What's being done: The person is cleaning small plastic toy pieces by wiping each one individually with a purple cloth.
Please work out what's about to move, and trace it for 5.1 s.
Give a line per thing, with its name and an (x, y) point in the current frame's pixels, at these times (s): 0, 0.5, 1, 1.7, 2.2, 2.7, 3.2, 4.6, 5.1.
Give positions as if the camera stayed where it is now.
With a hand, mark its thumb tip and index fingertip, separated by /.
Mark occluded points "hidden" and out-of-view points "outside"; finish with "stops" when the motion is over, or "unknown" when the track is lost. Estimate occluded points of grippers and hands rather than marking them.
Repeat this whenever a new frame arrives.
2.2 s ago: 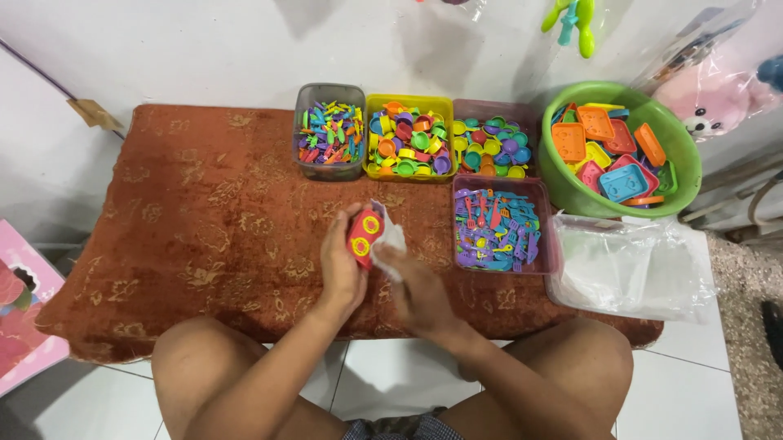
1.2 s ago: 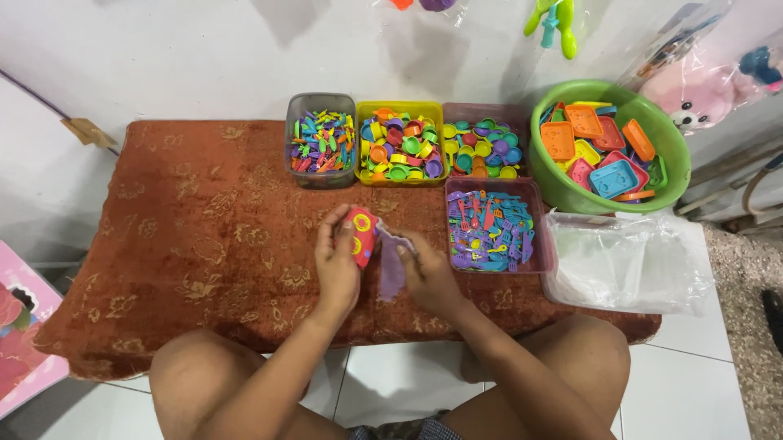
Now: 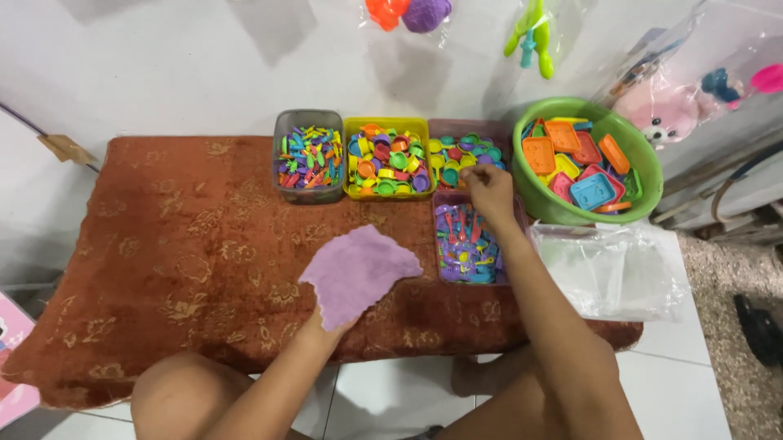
purple and white cloth: (356, 271) (328, 252) (352, 251) (347, 265) (379, 271) (380, 282) (377, 276) (381, 290) (374, 260)
yellow toy frying pan: hidden hidden (405, 212) (367, 249) hidden hidden hidden hidden hidden
left hand: (375, 256)/(371, 240) (287, 284)/(282, 266) (328, 294)/(320, 273) (372, 257)/(359, 229) (371, 252)/(372, 241) (373, 268)/(387, 247) (372, 267)/(383, 243) (379, 278)/(389, 261) (368, 260)/(377, 238)
right hand: (464, 174)/(467, 172) (455, 157)/(452, 152) (414, 196)/(407, 190) (384, 267)/(388, 259) (399, 270)/(395, 258) (399, 268)/(396, 258) (396, 269)/(395, 263) (399, 266)/(397, 260) (388, 276)/(385, 272)

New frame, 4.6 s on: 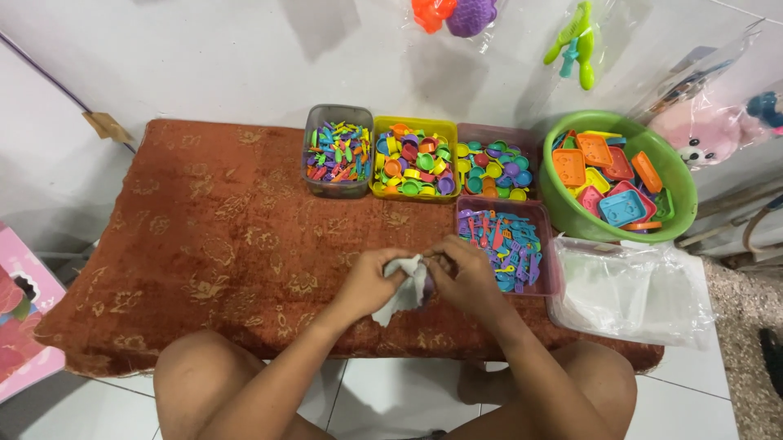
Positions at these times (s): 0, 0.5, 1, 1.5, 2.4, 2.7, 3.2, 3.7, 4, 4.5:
purple and white cloth: (404, 286) (401, 256) (407, 278) (405, 271) (404, 270) (405, 269) (407, 262) (407, 260) (406, 260) (410, 253)
left hand: (403, 274)/(414, 258) (394, 255)/(405, 234) (396, 263)/(415, 247) (392, 259)/(407, 242) (396, 261)/(409, 242) (393, 262)/(412, 244) (393, 264)/(413, 243) (394, 261)/(414, 239) (389, 258)/(411, 235) (399, 259)/(407, 231)
right hand: (425, 264)/(423, 258) (411, 273)/(409, 269) (426, 260)/(428, 254) (422, 262)/(424, 257) (423, 262)/(425, 258) (419, 266)/(421, 263) (422, 267)/(422, 264) (425, 269)/(421, 264) (421, 269)/(417, 265) (413, 278)/(407, 270)

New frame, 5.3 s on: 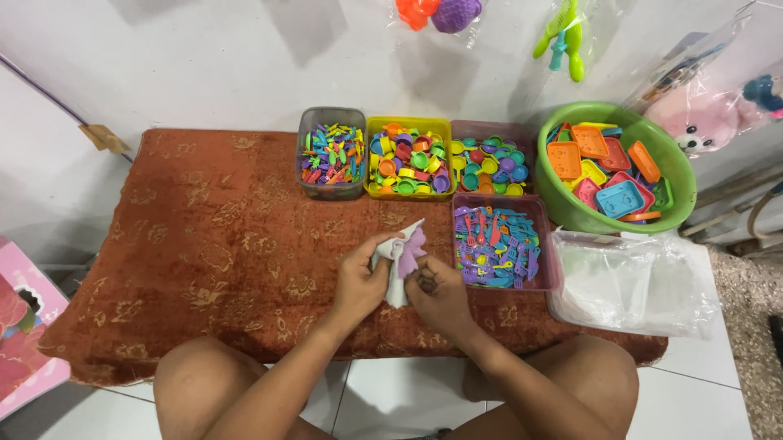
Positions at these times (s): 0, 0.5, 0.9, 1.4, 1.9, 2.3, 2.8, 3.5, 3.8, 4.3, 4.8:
purple and white cloth: (403, 258) (401, 258) (403, 262) (402, 260) (395, 259) (399, 269) (406, 277) (397, 263) stops
left hand: (390, 259)/(405, 239) (388, 262)/(404, 238) (394, 267)/(406, 242) (393, 266)/(403, 235) (397, 257)/(400, 257) (404, 260)/(403, 260) (409, 274)/(411, 279) (400, 258)/(402, 247) (395, 267)/(405, 252) stops
right hand: (409, 280)/(404, 276) (410, 281)/(404, 277) (408, 282)/(402, 277) (407, 282)/(403, 280) (414, 268)/(413, 264) (421, 259)/(418, 259) (422, 259)/(423, 256) (412, 271)/(410, 266) stops

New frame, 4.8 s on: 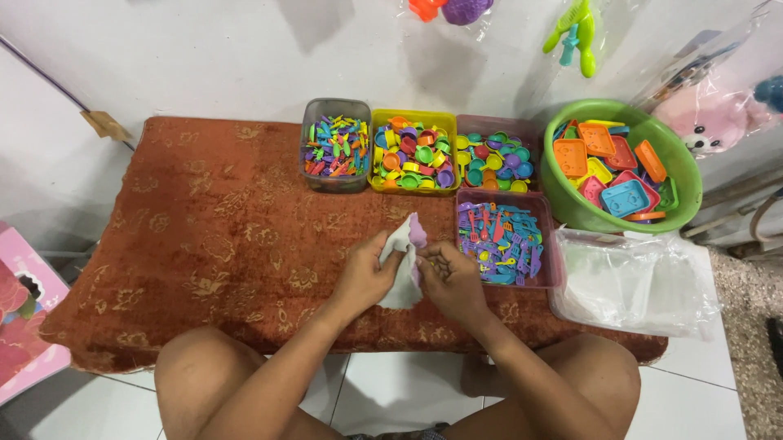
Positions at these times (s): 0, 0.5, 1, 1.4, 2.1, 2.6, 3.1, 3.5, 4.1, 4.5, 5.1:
purple and white cloth: (404, 260) (403, 259) (370, 206) (369, 202) (359, 235) (357, 233) (370, 249) (374, 257) (389, 251) (398, 251) (414, 256)
small orange toy pot: hidden hidden hidden hidden hidden (379, 163) (367, 234) (376, 243) hidden hidden (407, 237)
left hand: (397, 255)/(405, 243) (397, 251)/(404, 240) (363, 215)/(364, 200) (358, 208)/(357, 193) (349, 207)/(353, 193) (353, 208)/(360, 197) (365, 224)/(374, 216) (381, 236)/(390, 231) (384, 240)/(393, 235) (391, 236)/(395, 231) (421, 258)/(408, 232)
right hand: (419, 260)/(417, 256) (425, 262)/(417, 256) (418, 245)/(423, 246) (394, 235)/(406, 224) (388, 167)/(391, 158) (372, 174)/(377, 154) (428, 236)/(422, 228) (384, 264)/(387, 255) (401, 255)/(404, 258) (408, 253)/(408, 260) (425, 236)/(420, 248)

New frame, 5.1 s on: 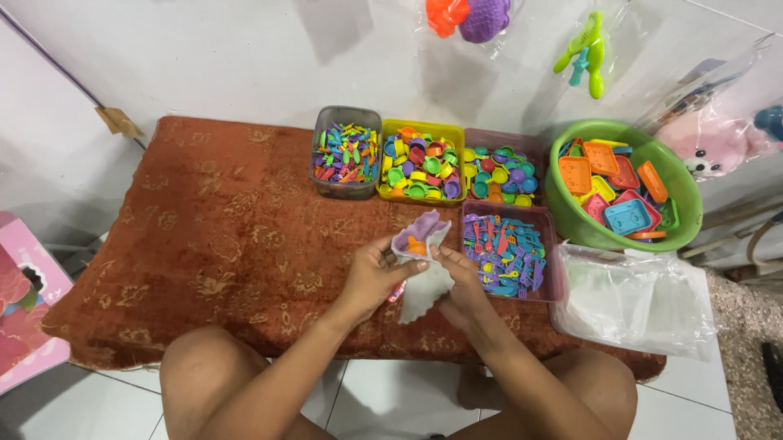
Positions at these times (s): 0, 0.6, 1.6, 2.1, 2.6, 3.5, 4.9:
purple and white cloth: (422, 265) (422, 269) (411, 270) stops
left hand: (429, 267)/(417, 241) (420, 253)/(413, 247) (405, 245)/(409, 244) (402, 240)/(404, 251) (399, 244)/(406, 254) (401, 244)/(409, 248) (402, 253)/(411, 252)
right hand: (433, 245)/(429, 257) (428, 266)/(425, 265) (416, 264)/(417, 272) (409, 274)/(402, 262) (407, 275)/(408, 269) (410, 264)/(410, 269) (399, 272)/(409, 277)

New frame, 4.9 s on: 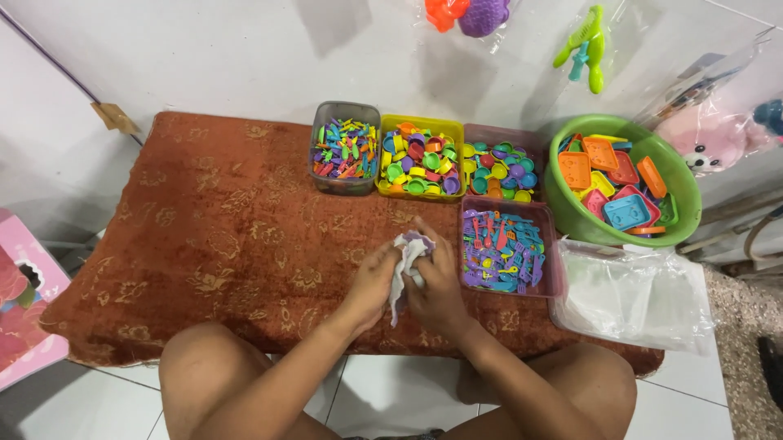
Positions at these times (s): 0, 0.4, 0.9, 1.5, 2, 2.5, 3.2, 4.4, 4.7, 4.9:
left hand: (402, 250)/(411, 248) (403, 250)/(414, 252) (385, 241)/(404, 243) (386, 245)/(410, 262) (395, 247)/(408, 261) (401, 252)/(413, 254) (421, 260)/(414, 248) (403, 236)/(404, 252) (386, 226)/(406, 252) (397, 230)/(412, 252)
right hand: (399, 269)/(409, 273) (408, 260)/(410, 270) (390, 272)/(393, 266) (395, 274)/(398, 270) (403, 266)/(403, 260) (416, 256)/(412, 271) (432, 246)/(423, 268) (414, 267)/(404, 268) (401, 286)/(393, 273) (389, 297)/(394, 266)

